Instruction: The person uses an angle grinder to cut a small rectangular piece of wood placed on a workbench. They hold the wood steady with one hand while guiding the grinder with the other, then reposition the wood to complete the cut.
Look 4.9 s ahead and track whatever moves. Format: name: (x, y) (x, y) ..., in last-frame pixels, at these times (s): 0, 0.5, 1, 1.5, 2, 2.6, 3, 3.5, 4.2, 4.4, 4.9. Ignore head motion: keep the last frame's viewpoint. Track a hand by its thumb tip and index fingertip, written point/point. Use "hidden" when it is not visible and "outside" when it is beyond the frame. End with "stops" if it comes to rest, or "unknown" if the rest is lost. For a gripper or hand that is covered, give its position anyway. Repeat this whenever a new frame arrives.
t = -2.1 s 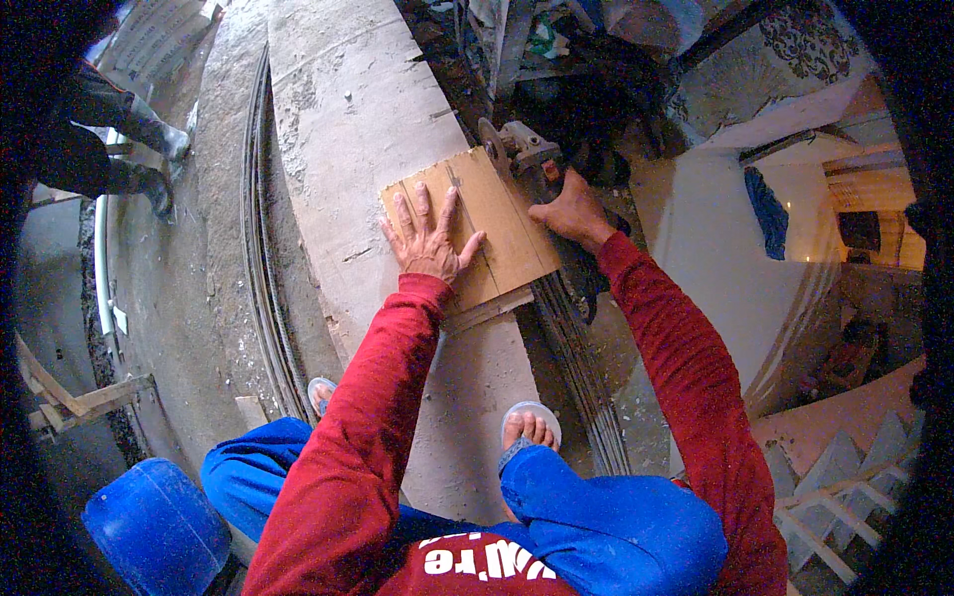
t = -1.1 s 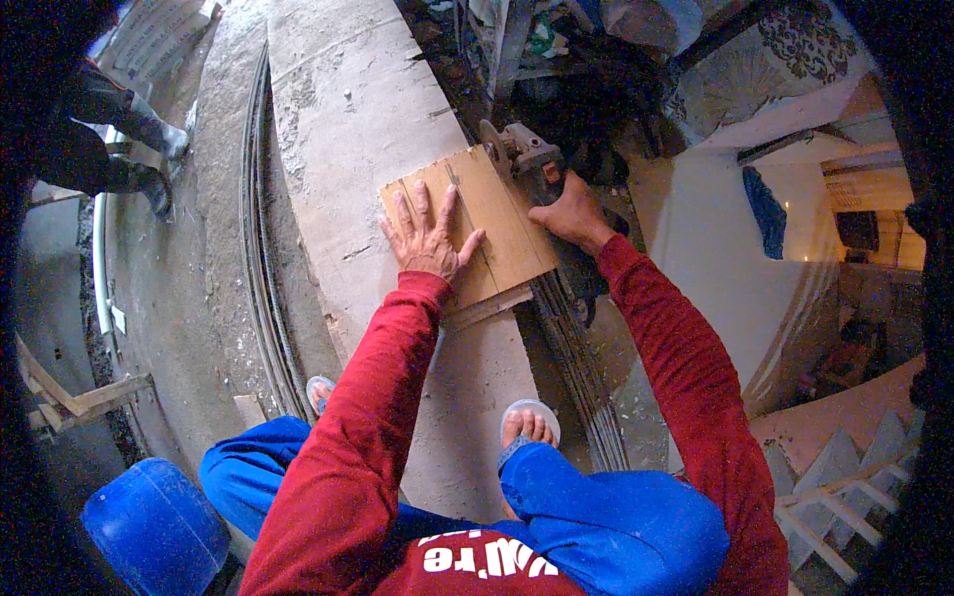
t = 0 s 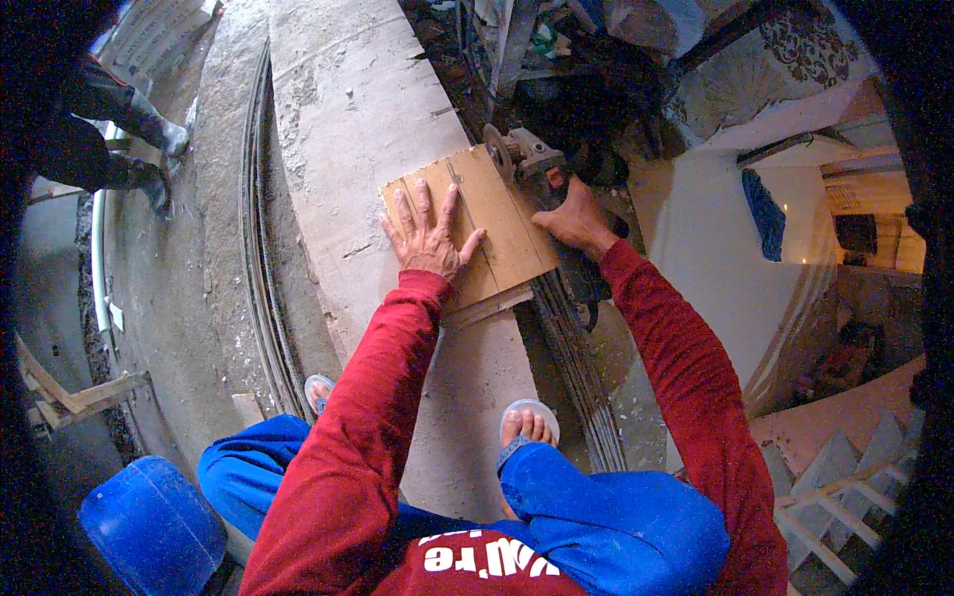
angle grinder: (549, 180) (550, 183) (552, 185) (552, 187) (553, 189) (555, 193) (556, 195) (557, 197) stops
right hand: (536, 215)/(558, 184) (538, 220)/(559, 189) (540, 222)/(561, 190) (537, 223)/(560, 191) (540, 225)/(563, 192) (541, 226)/(562, 194) (545, 228)/(565, 195) (546, 231)/(566, 199) (549, 236)/(566, 203) stops

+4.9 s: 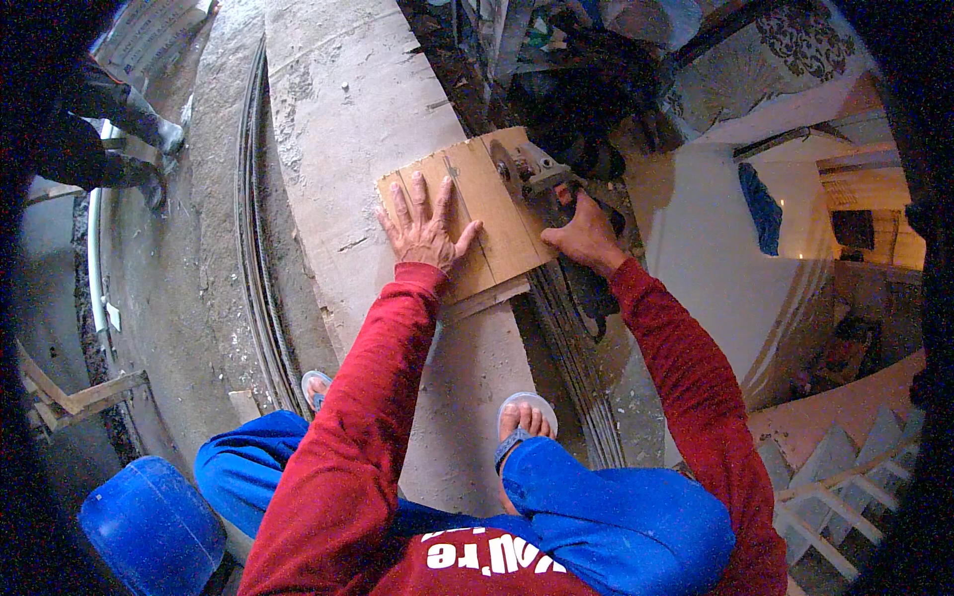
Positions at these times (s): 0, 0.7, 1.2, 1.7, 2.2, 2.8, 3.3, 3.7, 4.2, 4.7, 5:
angle grinder: (556, 195) (558, 199) (559, 200) (559, 201) (561, 205) (562, 208) (563, 210) (563, 212) stops
right hand: (547, 231)/(566, 199) (550, 234)/(569, 205) (551, 236)/(566, 205) (551, 238)/(569, 207) (552, 242)/(572, 211) (551, 243)/(571, 210) (550, 247)/(572, 212) (551, 247)/(571, 215) (552, 248)/(571, 211) (553, 251)/(573, 218) (554, 252)/(575, 220)

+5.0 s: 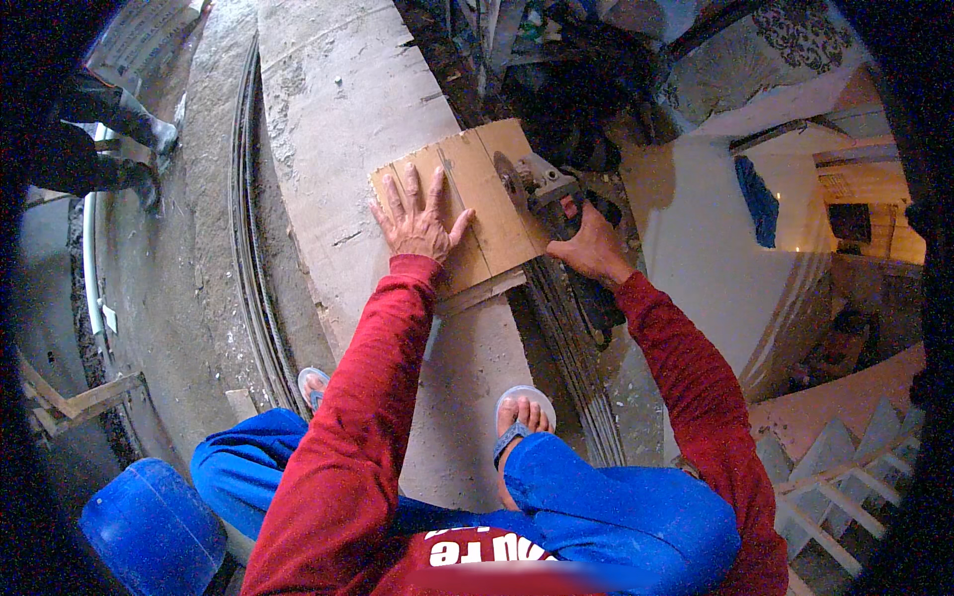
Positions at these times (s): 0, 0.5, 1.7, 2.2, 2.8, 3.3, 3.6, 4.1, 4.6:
angle grinder: (562, 209) (563, 210) (567, 217) (589, 147) (616, 122) (636, 120) (611, 135) (555, 157) (545, 170)
square wooden board: hidden hidden (470, 204) (470, 203) (466, 216) (446, 187) (436, 147) stops
right hand: (550, 244)/(570, 212) (550, 246)/(570, 212) (554, 250)/(572, 214) (572, 192)/(590, 157) (591, 161)/(613, 123) (611, 159)/(636, 117) (594, 174)/(621, 132) (541, 191)/(564, 155) (534, 205)/(554, 174)

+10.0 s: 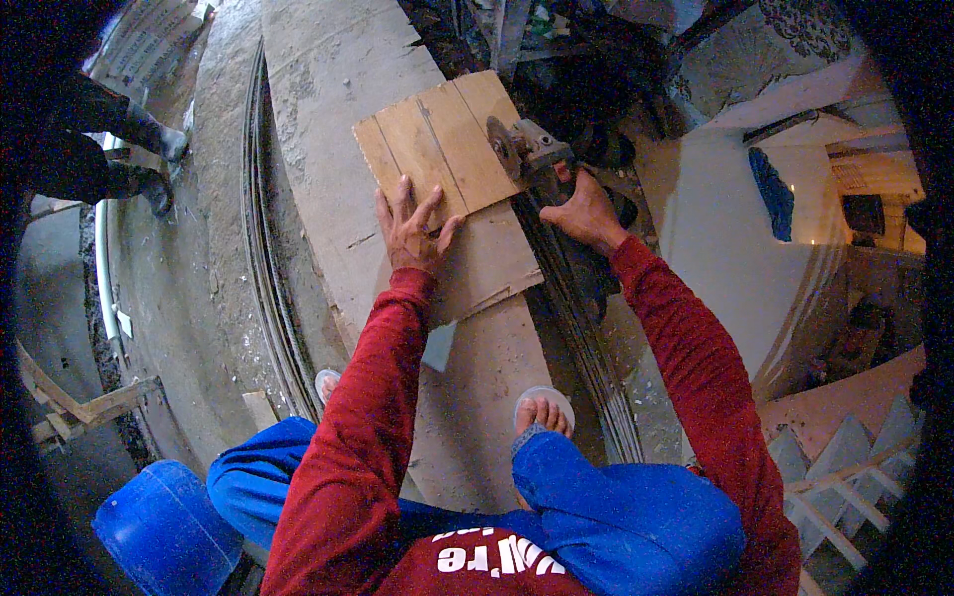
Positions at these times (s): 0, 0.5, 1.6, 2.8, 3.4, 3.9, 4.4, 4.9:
angle grinder: (553, 173) (554, 176) (558, 182) (561, 188) (563, 190) (586, 176) (639, 146) (737, 136)
square wooden board: (444, 147) (444, 148) (444, 148) (443, 148) (438, 151) (433, 154) (421, 156) (421, 156)
narrow wooden strip: hidden hidden hidden hidden (509, 129) (509, 129) (509, 129) (486, 138)
right hand: (545, 209)/(563, 177) (547, 215)/(563, 176) (549, 220)/(567, 184) (553, 225)/(574, 192) (555, 228)/(572, 194) (572, 208)/(597, 166) (619, 179)/(636, 146) (716, 142)/(725, 129)

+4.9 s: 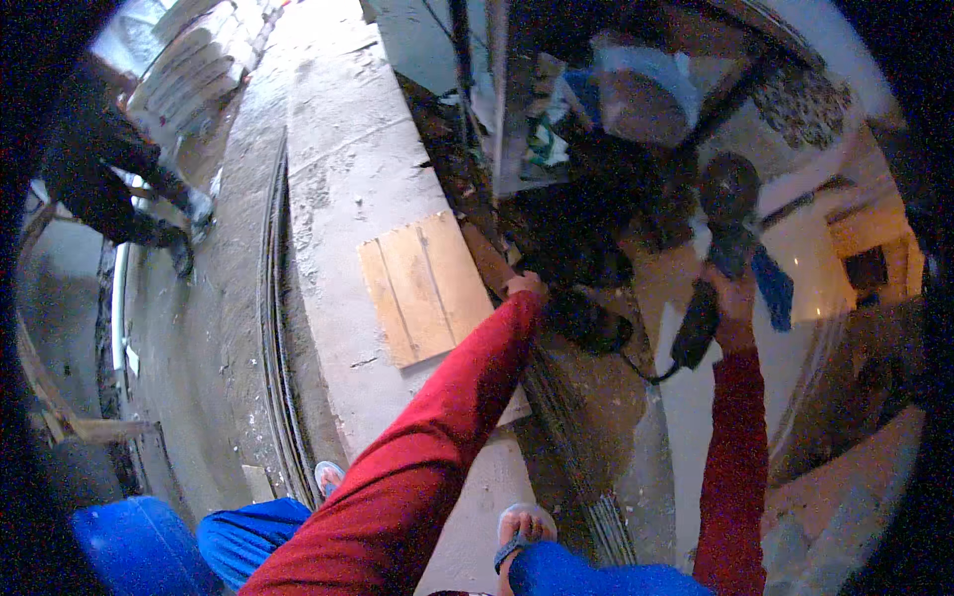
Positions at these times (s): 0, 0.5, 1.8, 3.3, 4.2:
angle grinder: (726, 253) (736, 265) (735, 268) (716, 259) (690, 257)
narrow wooden strip: (489, 259) (486, 264) (484, 258) (320, 238) (316, 247)
left hand: (541, 286)/(531, 279) (535, 290)/(525, 283) (526, 297)/(519, 290) (309, 254)/(295, 242) (393, 292)/(382, 295)
right hand: (705, 264)/(715, 247) (710, 276)/(723, 263) (712, 275)/(719, 268) (696, 270)/(706, 257) (669, 272)/(678, 253)

